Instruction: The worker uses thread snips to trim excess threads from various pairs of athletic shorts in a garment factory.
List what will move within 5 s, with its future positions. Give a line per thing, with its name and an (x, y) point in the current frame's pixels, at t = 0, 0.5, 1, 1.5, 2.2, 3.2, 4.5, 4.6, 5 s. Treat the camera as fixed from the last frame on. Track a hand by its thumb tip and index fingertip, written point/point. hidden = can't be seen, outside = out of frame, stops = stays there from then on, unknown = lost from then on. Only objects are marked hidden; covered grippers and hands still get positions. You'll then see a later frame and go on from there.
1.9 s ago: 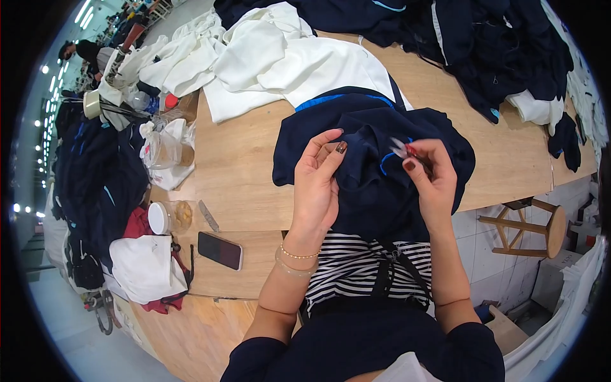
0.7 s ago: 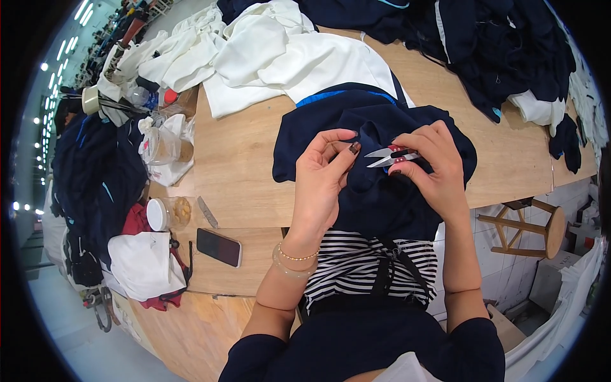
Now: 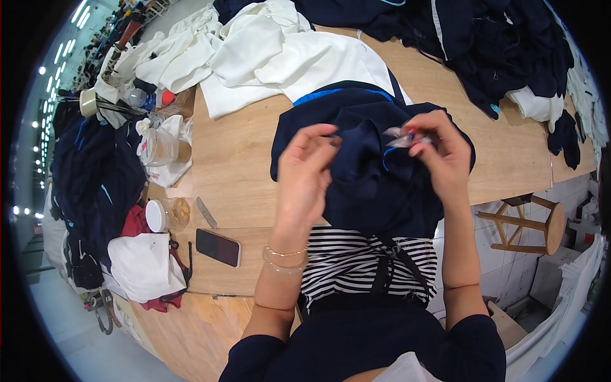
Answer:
red-handled thread snips: (406, 138) (476, 160) (468, 155) (523, 142) hidden (488, 196) (448, 203) (436, 207) outside
navy shorts with blue stripes: (372, 158) (373, 157) (366, 155) (385, 153) (401, 134) (381, 146) (367, 156) (362, 157) (422, 149)
left hand: (328, 142)/(327, 127) (271, 154)/(268, 145) (418, 232)/(429, 216) (262, 146)/(258, 145) (250, 99)/(242, 91) (230, 135)/(228, 131) (313, 169)/(313, 158) (309, 168)/(311, 162) (254, 146)/(260, 145)
right hand: (410, 145)/(412, 130) (457, 149)/(454, 159) (450, 154)/(441, 138) (495, 127)/(496, 115) (471, 47)/(460, 28) (470, 189)/(468, 188) (435, 216)/(433, 214) (427, 222)/(428, 218) outside

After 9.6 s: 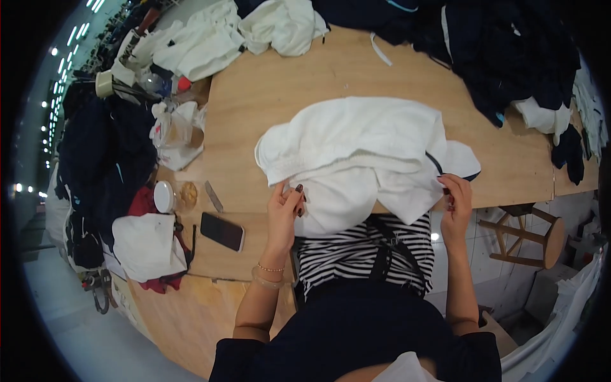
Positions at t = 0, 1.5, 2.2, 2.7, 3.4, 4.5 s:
red-handled thread snips: hidden (332, 150) (347, 135) (349, 136) (358, 148) (382, 157)
white shorts with navy stripes: (363, 162) (358, 149) (357, 150) (357, 151) (352, 152) (351, 152)
left hand: (300, 191)/(294, 174) (317, 157)/(310, 148) (343, 165)/(336, 155) (324, 162)/(327, 152) (320, 155)/(319, 150) (270, 180)/(277, 177)
right hand: (448, 199)/(441, 178) (341, 156)/(338, 146) (345, 142)/(348, 139) (347, 142)/(350, 139) (348, 152)/(359, 150) (381, 162)/(387, 156)

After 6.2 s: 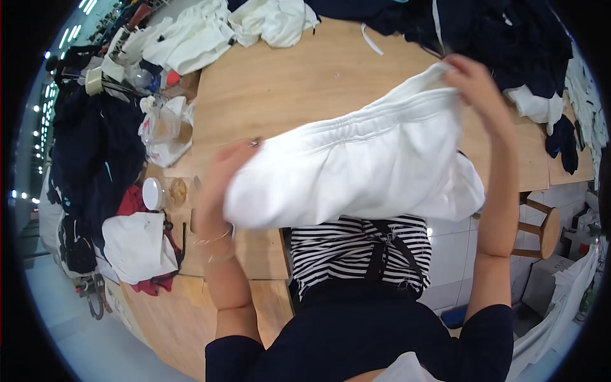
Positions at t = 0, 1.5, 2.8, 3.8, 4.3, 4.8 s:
red-handled thread snips: hidden (406, 120) (385, 152) (385, 154) (391, 159) (382, 157)
white shorts with navy stripes: (363, 167) (356, 179) (352, 175) stops
left hand: (250, 156)/(246, 153) (265, 112)/(264, 108) (350, 154)/(345, 131) (351, 157)/(349, 131) stops
right hand: (445, 76)/(444, 75) (393, 126)/(388, 129) (382, 160)/(391, 145) (380, 166)/(386, 150) (386, 168)/(395, 155) (380, 168)/(387, 154)

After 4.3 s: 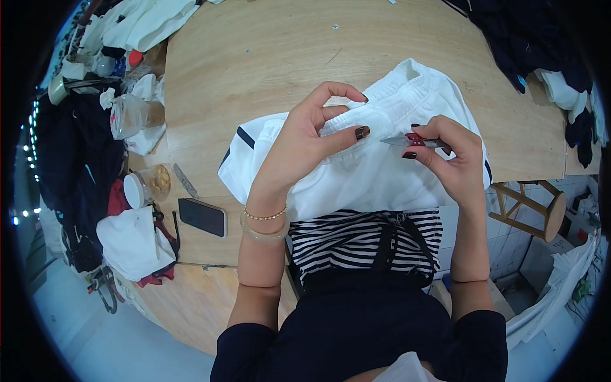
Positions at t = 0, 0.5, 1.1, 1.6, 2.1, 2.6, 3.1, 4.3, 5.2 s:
red-handled thread snips: (412, 141) (402, 139) (409, 135) (405, 136) (430, 122) (420, 92) (403, 119) (382, 136) (389, 135)
left hand: (360, 135)/(361, 101) (361, 134)/(363, 102) (361, 137)/(365, 103) (358, 142)/(370, 107) (363, 143)/(371, 106) (364, 149)/(379, 140) (338, 103)/(339, 107) (352, 125)/(350, 97) (362, 145)/(363, 93)
right hand: (405, 153)/(417, 137) (398, 153)/(409, 137) (404, 154)/(415, 133) (401, 151)/(415, 130) (422, 139)/(430, 122) (415, 107)/(424, 96) (404, 129)/(415, 117) (377, 142)/(368, 122) (382, 136)/(379, 118)

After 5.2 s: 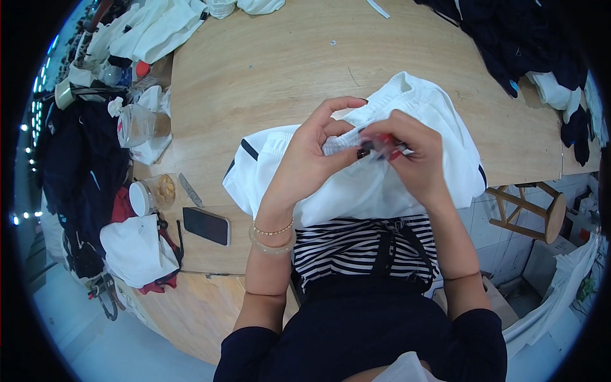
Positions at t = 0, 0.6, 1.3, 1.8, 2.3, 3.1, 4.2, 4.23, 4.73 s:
red-handled thread snips: (384, 145) (386, 132) (383, 130) (425, 100) (392, 119) (386, 133) (387, 120) (387, 120) (408, 126)
left hand: (359, 155)/(359, 106) (349, 159)/(355, 107) (349, 161)/(354, 111) (345, 152)/(348, 109) (347, 150)/(353, 116) (345, 143)/(344, 110) (342, 137)/(351, 126) (342, 136)/(352, 126) (345, 134)/(360, 122)
right hand: (378, 147)/(374, 130) (371, 140)/(371, 119) (383, 133)/(375, 116) (415, 106)/(413, 93) (382, 132)/(376, 130) (389, 146)/(390, 119) (384, 134)/(389, 117) (384, 134)/(389, 117) (408, 135)/(420, 128)

